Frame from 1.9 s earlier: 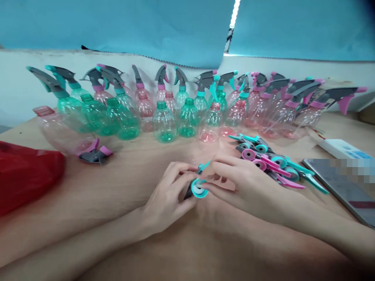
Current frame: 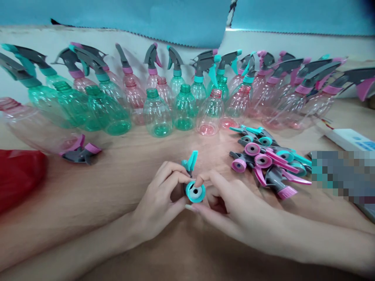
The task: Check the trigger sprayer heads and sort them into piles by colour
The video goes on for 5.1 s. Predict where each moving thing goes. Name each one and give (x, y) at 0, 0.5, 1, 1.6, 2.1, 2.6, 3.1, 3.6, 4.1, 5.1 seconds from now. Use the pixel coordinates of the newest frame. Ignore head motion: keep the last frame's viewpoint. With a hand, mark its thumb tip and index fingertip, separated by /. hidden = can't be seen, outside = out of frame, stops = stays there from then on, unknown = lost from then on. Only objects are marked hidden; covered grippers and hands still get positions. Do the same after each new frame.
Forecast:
teal and grey trigger sprayer head: (193, 187) (196, 188) (196, 190) (193, 188) (193, 188) (195, 191) (194, 193) (190, 187) (224, 201) (244, 183)
left hand: (192, 191)/(193, 190) (188, 190)/(199, 187) (192, 192)/(199, 189) (193, 193)/(194, 188) (192, 194)/(195, 187) (194, 197)/(196, 189) (196, 198)/(195, 190) (195, 191)/(188, 189) (228, 231)/(231, 207) (237, 173)/(245, 164)
right hand: (200, 208)/(198, 198) (202, 206)/(202, 200) (215, 199)/(211, 211) (207, 190)/(200, 195) (207, 192)/(201, 200) (209, 195)/(204, 203) (202, 197)/(208, 202) (205, 192)/(210, 204) (246, 230)/(237, 214) (253, 200)/(266, 191)

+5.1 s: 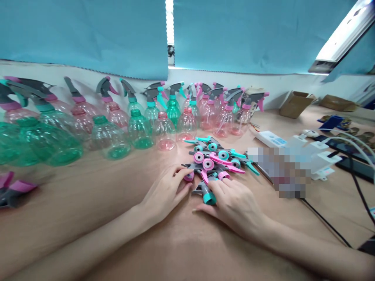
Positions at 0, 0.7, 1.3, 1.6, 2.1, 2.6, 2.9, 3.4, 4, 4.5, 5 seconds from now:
teal and grey trigger sprayer head: (204, 192) (201, 189) (210, 191) (210, 191) (210, 191) (210, 191) (210, 191) (220, 188) (236, 222) (250, 192) (238, 184)
pink and grey trigger sprayer head: (12, 193) (12, 193) outside (31, 210) (99, 220) (120, 210) (122, 207) (125, 208) (144, 205) (173, 203) (170, 203)
left hand: (188, 184)/(194, 174) (132, 199)/(141, 189) (30, 204)/(25, 189) (51, 216)/(64, 196) (117, 230)/(128, 216) (133, 223)/(142, 204) (132, 219)/(142, 203) (134, 220)/(142, 203) (148, 221)/(156, 205) (175, 216)/(186, 207) (173, 214)/(182, 205)
right hand: (197, 206)/(212, 194) (174, 197)/(182, 173) (90, 224)/(104, 191) (99, 224)/(111, 192) (144, 218)/(140, 195) (159, 219)/(150, 200) (163, 223)/(153, 202) (208, 221)/(196, 211) (221, 205)/(223, 214) (244, 181)/(253, 175) (226, 185)/(231, 167)

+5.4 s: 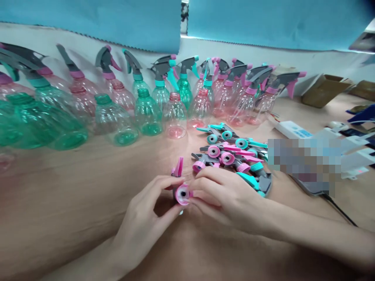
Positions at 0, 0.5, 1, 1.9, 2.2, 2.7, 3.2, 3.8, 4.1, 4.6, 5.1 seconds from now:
pink and grey trigger sprayer head: (181, 191) (168, 190) (162, 185) (171, 187) (169, 185) (168, 184) (169, 185) (168, 184) (168, 184) (171, 186) (171, 186)
left hand: (180, 202)/(183, 185) (173, 196)/(175, 183) (169, 192)/(171, 179) (172, 195)/(175, 186) (174, 194)/(173, 186) (171, 194)/(170, 182) (174, 194)/(170, 183) (173, 194)/(169, 186) stops
right hand: (195, 198)/(194, 196) (181, 222)/(196, 227) (165, 221)/(162, 201) (178, 260)/(177, 189) (170, 245)/(169, 194) (176, 203)/(175, 191) (176, 208)/(177, 193) (173, 216)/(168, 194) (175, 208)/(173, 191) (175, 210)/(177, 193) (172, 210)/(176, 190)

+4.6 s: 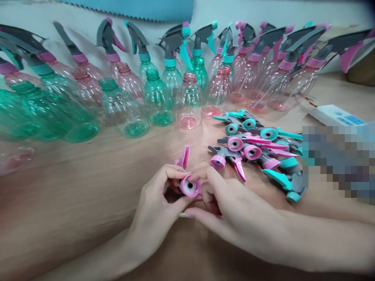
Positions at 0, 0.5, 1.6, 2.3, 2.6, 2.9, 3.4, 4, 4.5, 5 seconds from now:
pink and grey trigger sprayer head: (187, 183) (187, 183) (189, 189) (190, 186) (191, 190) (191, 188) (191, 187) (191, 186) (191, 188) (194, 196)
left hand: (193, 194)/(188, 185) (192, 192)/(187, 184) (193, 199)/(194, 191) (197, 197)/(192, 185) (200, 199)/(192, 186) (198, 199)/(191, 184) (196, 198)/(191, 184) (195, 197)/(192, 182) (194, 197)/(193, 187) (197, 197)/(191, 180)
right hand: (194, 209)/(196, 191) (189, 208)/(193, 186) (201, 205)/(201, 200) (202, 195)/(202, 187) (197, 191)/(195, 188) (199, 186)/(192, 184) (206, 191)/(201, 195) (207, 187)/(197, 188) (200, 189)/(207, 197) (209, 216)/(196, 190)

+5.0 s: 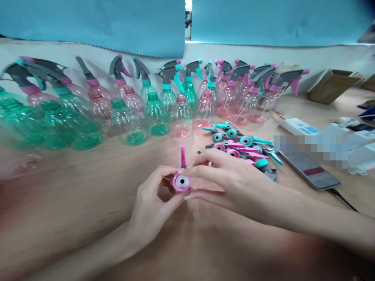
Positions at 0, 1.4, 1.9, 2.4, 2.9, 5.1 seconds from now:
teal and grey trigger sprayer head: (267, 170) (267, 170) (267, 170) (269, 180) (269, 183) (138, 209)
pink and grey trigger sprayer head: (182, 180) (232, 141) (219, 137) stops
left hand: (187, 189)/(182, 176) (222, 161)/(223, 146) (216, 164)/(217, 148) (217, 166)/(218, 148) (216, 177)/(222, 163) (165, 230)/(168, 208)
right hand: (193, 197)/(185, 181) (230, 162)/(231, 130) (220, 162)/(225, 135) (249, 186)/(253, 171) (252, 191)/(257, 186) (152, 207)/(137, 245)

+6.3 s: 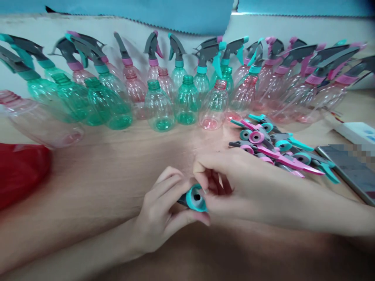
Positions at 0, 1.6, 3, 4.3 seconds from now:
left hand: (212, 224)/(202, 194) (201, 209)/(196, 200) (207, 219)/(201, 186) (208, 216)/(198, 188)
right hand: (208, 198)/(215, 198) (218, 214)/(213, 213) (212, 196)/(227, 207) (209, 203)/(204, 210)

